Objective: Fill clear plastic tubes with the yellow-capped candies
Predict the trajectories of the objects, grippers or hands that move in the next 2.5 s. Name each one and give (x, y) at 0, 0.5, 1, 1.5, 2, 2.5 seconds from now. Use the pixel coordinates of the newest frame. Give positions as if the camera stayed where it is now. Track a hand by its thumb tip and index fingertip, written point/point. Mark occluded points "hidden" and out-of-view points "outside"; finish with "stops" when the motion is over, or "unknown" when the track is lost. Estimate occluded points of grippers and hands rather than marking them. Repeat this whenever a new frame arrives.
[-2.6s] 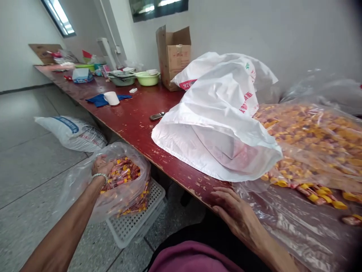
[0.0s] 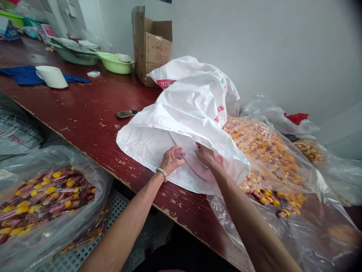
clear plastic tube: (179, 153) (191, 173) (217, 212) (226, 225) (228, 224) (223, 218)
yellow-capped candy: hidden hidden hidden (259, 229) (247, 225) (232, 214)
left hand: (184, 160)/(184, 150) (198, 181)/(198, 169) (227, 222)/(224, 205) (233, 234)/(238, 222) (235, 235)/(240, 225) (230, 226)/(230, 215)

